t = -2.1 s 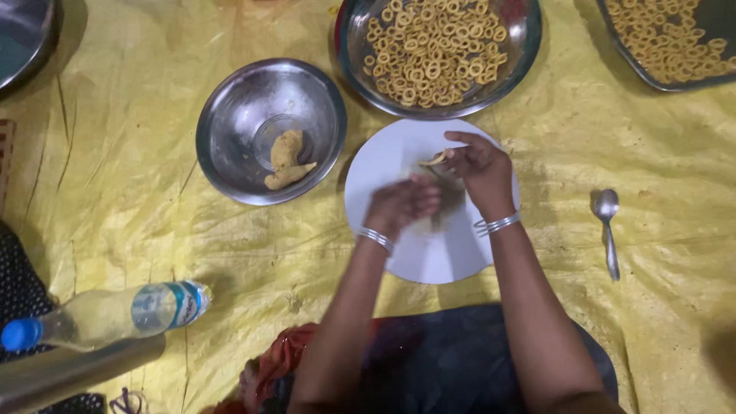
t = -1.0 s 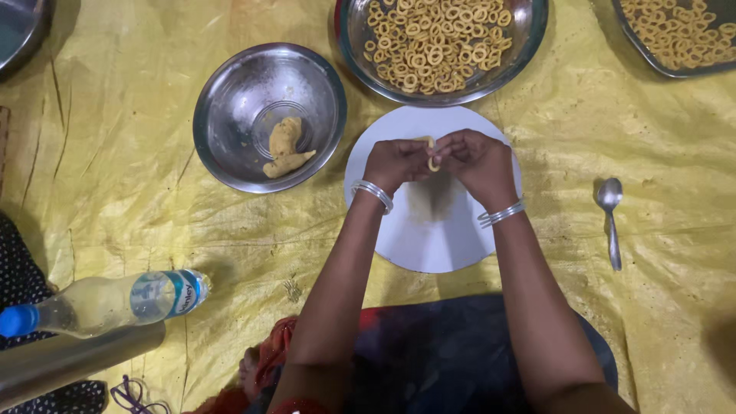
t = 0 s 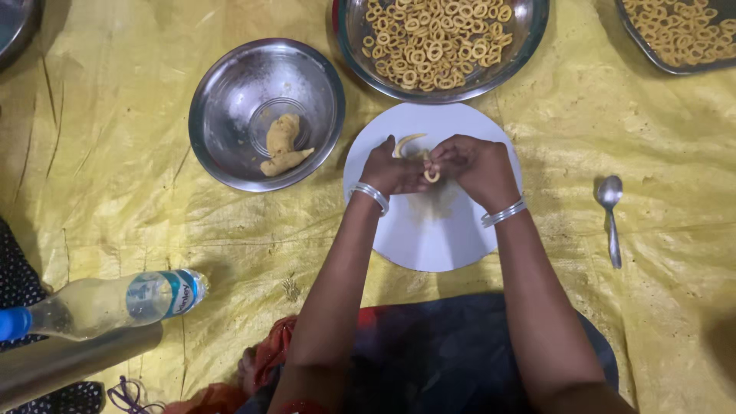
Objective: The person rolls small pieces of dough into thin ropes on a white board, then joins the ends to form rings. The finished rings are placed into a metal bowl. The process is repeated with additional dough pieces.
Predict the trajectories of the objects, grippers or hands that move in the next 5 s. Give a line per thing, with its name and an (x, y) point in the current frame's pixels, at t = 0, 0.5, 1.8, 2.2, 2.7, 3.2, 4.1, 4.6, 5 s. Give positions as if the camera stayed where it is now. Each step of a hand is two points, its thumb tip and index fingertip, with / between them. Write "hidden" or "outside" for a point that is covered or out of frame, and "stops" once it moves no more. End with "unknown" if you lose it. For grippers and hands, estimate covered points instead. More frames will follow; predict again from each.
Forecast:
long thin dough rope: (400, 145) (400, 145) (400, 145) (400, 145) (400, 145) (428, 160) (406, 171) (399, 168) (407, 167)
left hand: (424, 164)/(387, 141) (420, 172)/(394, 141) (444, 56)/(435, 34) (430, 116)/(423, 99) (425, 74)/(414, 53) (400, 151)/(392, 117) (373, 173)/(362, 170) (494, 151)/(469, 98) (493, 176)/(460, 124)
right hand: (434, 167)/(436, 157) (438, 181)/(430, 168) (474, 150)/(472, 137) (467, 152)/(464, 139) (469, 156)/(466, 144) (454, 190)/(453, 163) (457, 176)/(455, 171) (509, 138)/(522, 112) (498, 131)/(540, 92)

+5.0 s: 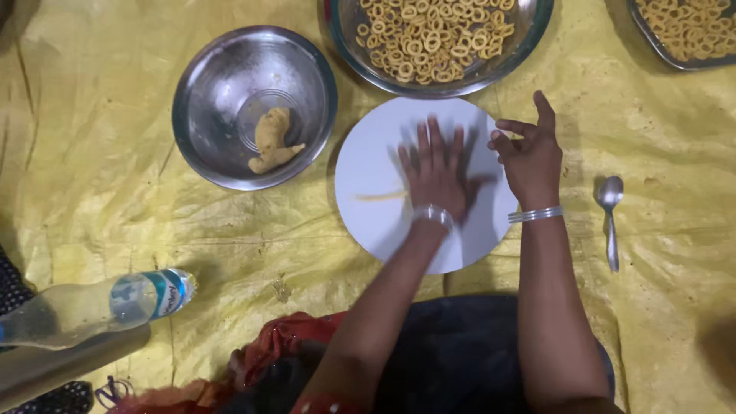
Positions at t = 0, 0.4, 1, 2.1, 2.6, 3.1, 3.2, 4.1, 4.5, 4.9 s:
long thin dough rope: (400, 194) (402, 192) (398, 175) (404, 179) (420, 199) (400, 168) (406, 185) (410, 153) (414, 154) (413, 170)
left hand: (489, 182)/(457, 127) (490, 185)/(467, 128) (461, 131)/(431, 79) (480, 163)/(460, 110) (459, 223)/(435, 170) (468, 162)/(445, 110) (470, 206)/(445, 153) (484, 175)/(462, 126) (481, 189)/(458, 142) (463, 214)/(436, 164)
right hand: (497, 136)/(541, 96) (496, 131)/(550, 94) (499, 131)/(552, 94) (597, 119)/(552, 95) (613, 120)/(544, 93) (608, 119)/(539, 92) (604, 115)/(535, 96) (597, 116)/(529, 90) (590, 114)/(526, 88) (587, 112)/(529, 88)

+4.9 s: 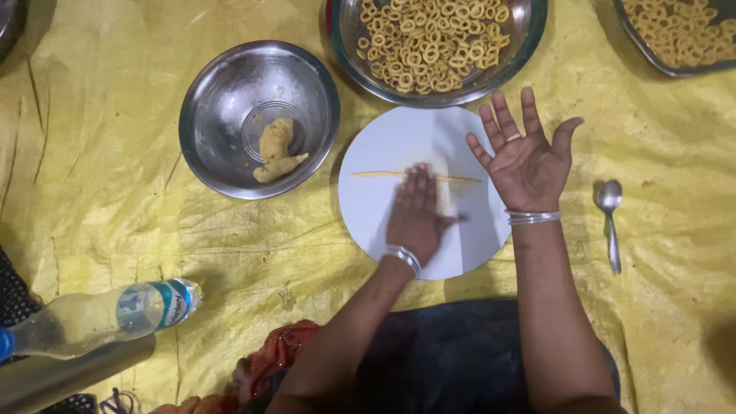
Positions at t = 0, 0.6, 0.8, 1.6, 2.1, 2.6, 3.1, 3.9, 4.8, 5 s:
long thin dough rope: (412, 175) (406, 169) (418, 165) (424, 169) (427, 171) (418, 211) (430, 166) (421, 179) (415, 199) (406, 195)
left hand: (462, 218)/(434, 169) (456, 213)/(435, 165) (430, 156)/(402, 108) (427, 162)/(406, 114) (426, 168)/(411, 123) (418, 244)/(394, 191) (424, 158)/(409, 117) (467, 155)/(445, 106) (463, 191)/(427, 141) (481, 184)/(455, 133)
right hand: (582, 117)/(525, 94) (573, 117)/(518, 97) (577, 116)/(520, 98) (571, 124)/(515, 105) (570, 122)/(513, 105) (577, 126)/(520, 106) (565, 123)/(512, 107) (575, 124)/(523, 101) (579, 123)/(526, 101) (585, 122)/(533, 99)

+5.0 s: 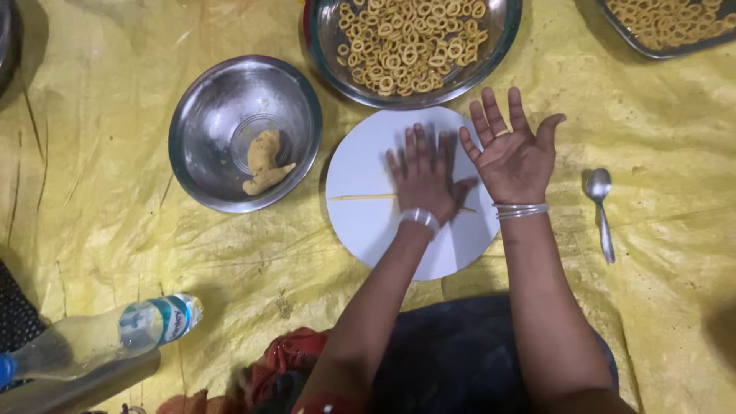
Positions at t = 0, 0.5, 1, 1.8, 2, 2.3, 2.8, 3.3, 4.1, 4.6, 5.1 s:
long thin dough rope: (396, 197) (398, 196) (405, 188) (412, 178) (412, 207) (408, 181) (414, 191) (406, 206) (408, 208) (409, 198) (407, 182)
left hand: (469, 181)/(440, 133) (476, 187)/(449, 136) (489, 150)/(482, 109) (431, 164)/(399, 123) (431, 222)/(401, 175) (434, 164)/(400, 121) (431, 189)/(403, 145) (391, 242)/(361, 195) (376, 232)/(346, 192) (387, 224)/(352, 180) (383, 183)/(352, 143)
right hand: (565, 112)/(512, 94) (574, 111)/(521, 93) (592, 118)/(543, 96) (576, 116)/(527, 98) (567, 115)/(519, 98) (563, 118)/(513, 101) (555, 116)/(507, 100) stops

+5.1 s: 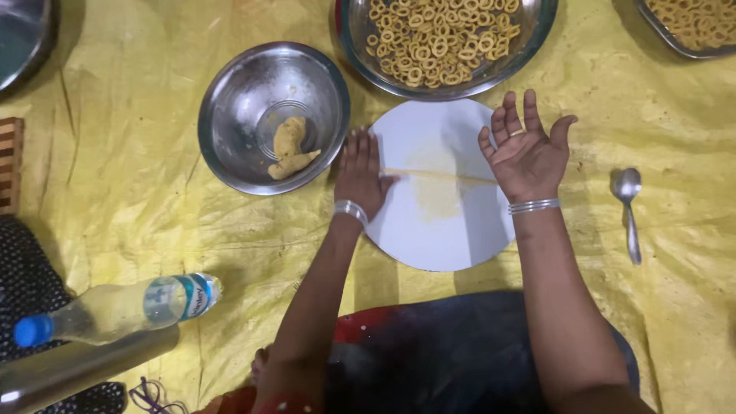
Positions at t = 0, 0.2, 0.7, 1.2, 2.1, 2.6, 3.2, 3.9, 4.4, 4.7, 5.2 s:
long thin dough rope: (423, 174) (423, 176) (421, 173) (418, 175) (431, 186) (437, 172) (437, 194) (432, 195) (429, 196) (429, 193) (433, 188)
left hand: (399, 174)/(370, 132) (394, 192)/(366, 145) (403, 175)/(374, 133) (482, 214)/(453, 165) (460, 232)/(429, 189) (411, 182)/(383, 149) (351, 204)/(347, 207) (351, 196)/(351, 180) (348, 187)/(343, 180) (366, 200)/(349, 177) (383, 199)/(356, 170)
right hand: (578, 110)/(530, 95) (580, 111)/(532, 94) (573, 111)/(525, 96) (633, 138)/(595, 106) (617, 132)/(581, 105) (607, 128)/(570, 104) (600, 125)/(561, 106) (573, 121)/(550, 109) (560, 121)/(553, 117) stops

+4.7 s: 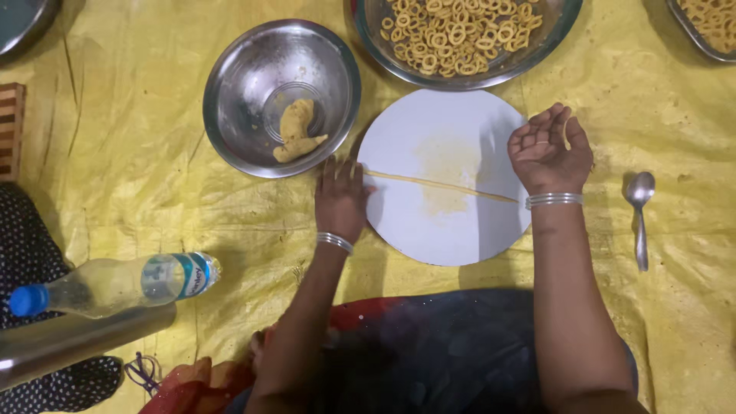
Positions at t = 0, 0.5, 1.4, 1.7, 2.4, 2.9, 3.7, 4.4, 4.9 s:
long thin dough rope: (437, 184) (441, 179) (446, 174) (442, 169) (439, 168) (440, 161) (441, 156) (427, 189) (436, 166)
left hand: (374, 188)/(358, 165) (391, 188)/(365, 159) (402, 190)/(383, 158) (398, 197)/(384, 165) (417, 223)/(394, 183) (415, 193)/(389, 158) (444, 181)/(433, 129) (470, 214)/(446, 159) (500, 175)/(482, 122)
right hand: (573, 116)/(568, 111) (573, 118)/(567, 112) (565, 121)/(559, 114) (562, 120)/(555, 114) (559, 121)/(555, 114) (563, 122)/(558, 114) (566, 121)/(559, 114) (587, 122)/(582, 114) (587, 117)/(580, 112)

